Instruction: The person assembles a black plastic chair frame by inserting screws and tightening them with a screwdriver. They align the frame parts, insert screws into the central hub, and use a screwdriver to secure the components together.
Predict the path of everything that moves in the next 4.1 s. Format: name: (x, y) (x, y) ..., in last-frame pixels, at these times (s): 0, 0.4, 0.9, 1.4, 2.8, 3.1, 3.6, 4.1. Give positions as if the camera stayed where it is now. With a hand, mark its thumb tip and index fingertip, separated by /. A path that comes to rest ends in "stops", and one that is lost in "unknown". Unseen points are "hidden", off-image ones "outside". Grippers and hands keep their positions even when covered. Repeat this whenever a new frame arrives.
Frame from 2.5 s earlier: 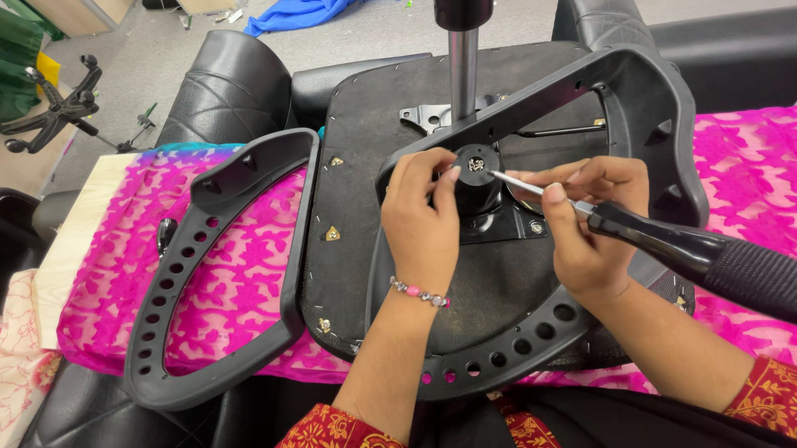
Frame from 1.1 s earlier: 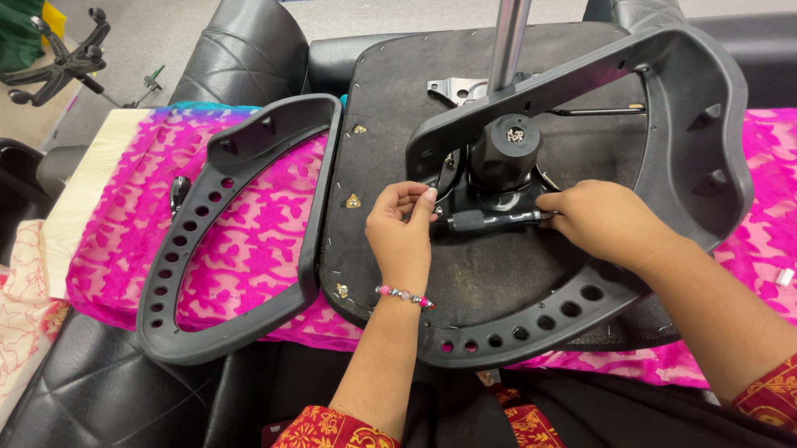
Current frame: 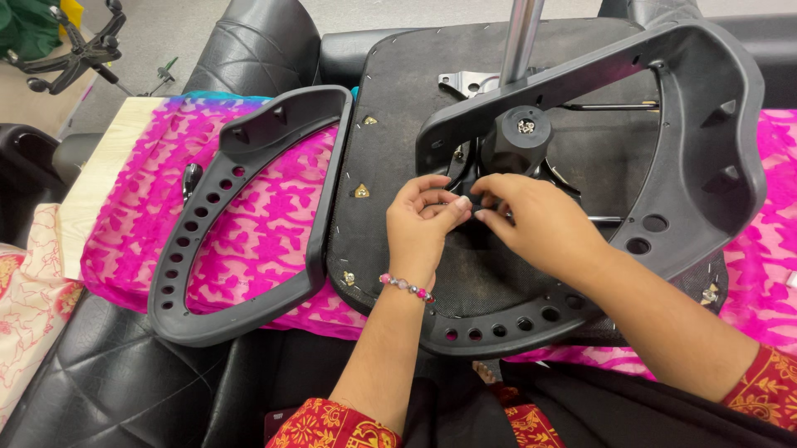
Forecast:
small screw: (470, 203) (437, 200) (443, 200) (441, 198) (438, 197) (441, 198) (442, 202) (437, 207)
left hand: (463, 199)/(448, 179) (437, 190)/(428, 182) (395, 181)/(400, 181) (421, 188)/(399, 181) (402, 165)/(420, 178) (415, 174)/(432, 181) (432, 217)/(430, 175) (431, 214)/(421, 193)
right hand: (481, 217)/(479, 192) (447, 204)/(440, 193) (446, 197)/(452, 194) (443, 200)/(448, 190) (442, 202)/(445, 192) (444, 203)/(445, 192) (444, 206)/(450, 195) (439, 210)/(443, 200)

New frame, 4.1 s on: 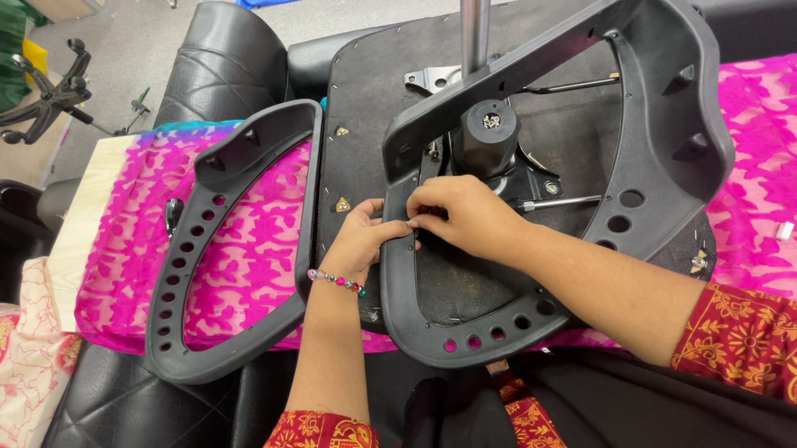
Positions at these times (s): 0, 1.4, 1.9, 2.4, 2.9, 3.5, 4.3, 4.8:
black plastic armrest frame: (658, 131) (659, 142) (665, 141) (673, 142) (671, 142) (673, 144) (671, 149) (667, 150)
small screw: (411, 221) (406, 235) (408, 234) (409, 241) stops
left hand: (409, 225)/(398, 204) (403, 241)/(404, 202) (412, 234)/(400, 209) (385, 218)/(409, 212) (390, 203)/(404, 215) (395, 203)/(403, 218) stops
right hand: (413, 224)/(416, 213) (413, 234)/(413, 228) (414, 235)/(411, 226) (416, 245)/(416, 238) (417, 249)/(417, 241) (414, 252)/(419, 243) (408, 246)/(417, 241) (406, 246)/(420, 241)

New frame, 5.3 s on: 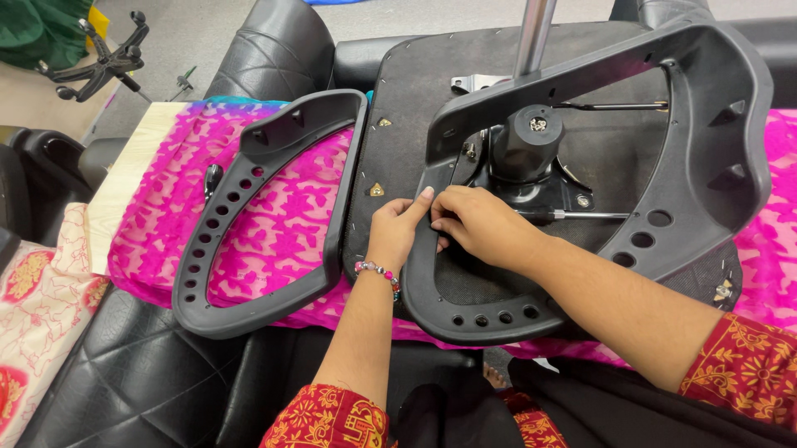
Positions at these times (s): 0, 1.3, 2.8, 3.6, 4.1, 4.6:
black-handled screwdriver: (544, 215) (544, 215) (512, 188) (500, 162) (502, 129) (475, 144)
left hand: (428, 188)/(431, 211) (430, 221)/(432, 205) (435, 228)/(430, 209) (433, 226)/(431, 208) stops
right hand: (435, 224)/(447, 223) (436, 223)/(447, 217) (520, 211)/(517, 172) (487, 209)/(495, 184) (470, 181)/(485, 144) (450, 196)/(458, 156)

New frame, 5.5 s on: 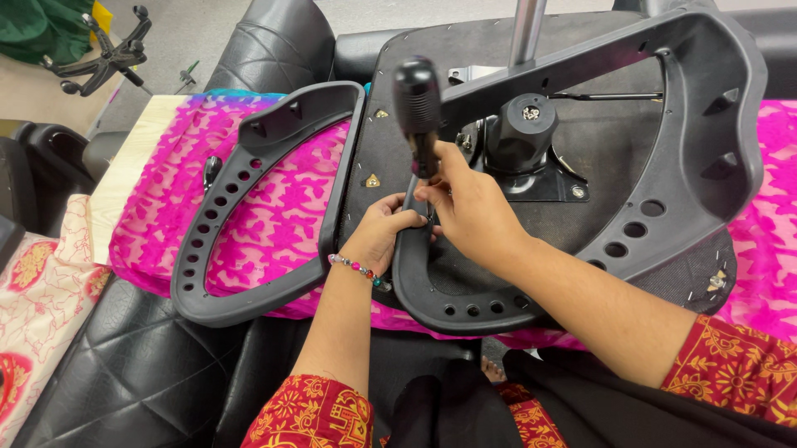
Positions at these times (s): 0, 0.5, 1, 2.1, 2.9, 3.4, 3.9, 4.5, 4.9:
black-handled screwdriver: (422, 143) (417, 137) (408, 155) (397, 149) (419, 134) (397, 146) (413, 142) (410, 141) (393, 156)
left hand: (421, 218)/(427, 196) (419, 193)/(428, 200) (422, 206)/(422, 204) (418, 199)/(421, 203) (419, 194)/(414, 206) (427, 192)/(421, 199) (429, 199)/(425, 200) (427, 199)/(423, 204) (419, 207)/(421, 196)
right hand: (424, 189)/(430, 147) (423, 183)/(424, 171) (410, 198)/(439, 186) (413, 198)/(432, 189) (422, 171)/(422, 134) (410, 177)/(405, 153) (404, 177)/(431, 167) (419, 162)/(412, 163) (397, 184)/(414, 161)

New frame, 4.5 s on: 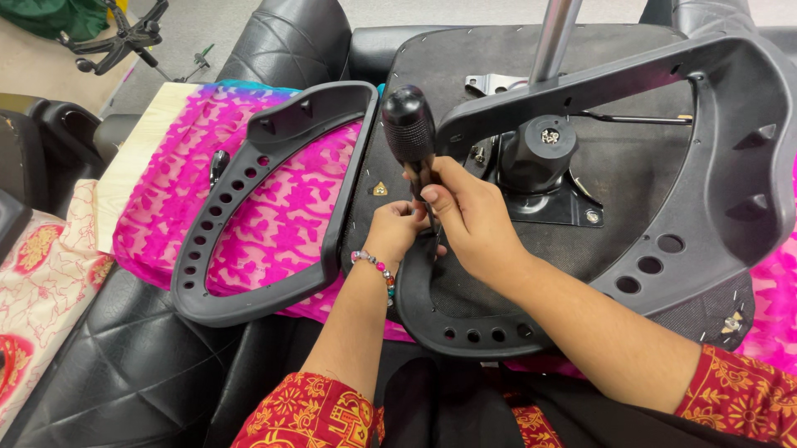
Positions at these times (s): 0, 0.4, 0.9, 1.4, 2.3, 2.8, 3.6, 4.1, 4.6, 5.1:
black-handled screwdriver: (418, 159) (400, 174) (430, 141) (427, 148) (416, 155) (396, 166) (417, 140) (426, 138) (358, 214) (425, 144)
black plastic armrest frame: (726, 177) (721, 173) (718, 170) (723, 172) (720, 172) (718, 170) (710, 170) (704, 176) (725, 167) (712, 165)
left hand: (434, 210)/(430, 214) (426, 214)/(428, 204) (436, 210)/(433, 213) (434, 208)/(432, 212) (425, 207)/(430, 212) (440, 207)/(440, 190) (446, 204)/(437, 203) (449, 204)/(435, 211) (442, 215)/(431, 209) (428, 196)/(427, 209)
right hand: (427, 184)/(420, 181) (402, 204)/(422, 180) (424, 177)/(413, 147) (418, 184)/(445, 173) (421, 176)/(402, 183) (387, 196)/(419, 185) (387, 172)/(383, 165) (411, 172)/(408, 173) (365, 231)/(367, 206) (415, 186)/(415, 142)

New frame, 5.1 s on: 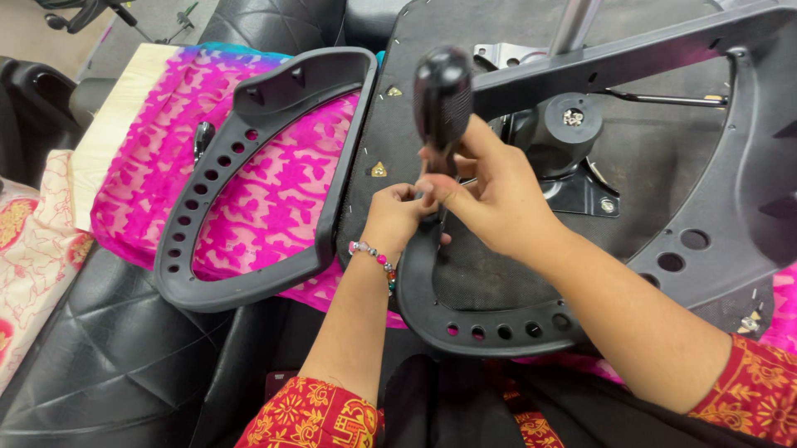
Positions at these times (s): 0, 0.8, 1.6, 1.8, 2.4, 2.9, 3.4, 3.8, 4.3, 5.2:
black-handled screwdriver: (442, 134) (416, 125) (471, 134) (444, 117) (467, 133) (485, 140) (460, 112) (439, 125) (475, 130) (424, 133)
black plastic armrest frame: (757, 167) (760, 168) (764, 177) (762, 178) (761, 172) (757, 168) (750, 158) (736, 172) (740, 165) (734, 169)
left hand: (437, 186)/(435, 200) (446, 197)/(447, 194) (445, 193)/(443, 200) (455, 193)/(446, 198) (448, 199)/(440, 200) (446, 201)/(439, 208) (459, 190)/(444, 201) (445, 189)/(450, 195) (455, 196)/(444, 203) (449, 196)/(439, 167)
right hand: (430, 183)/(431, 132) (429, 140)/(388, 160) (421, 154)/(438, 177) (404, 161)/(415, 176) (428, 209)/(396, 199) (421, 146)/(438, 171) (425, 160)/(407, 147) (414, 195)/(435, 222) (408, 145)/(433, 183) (412, 192)/(401, 187)

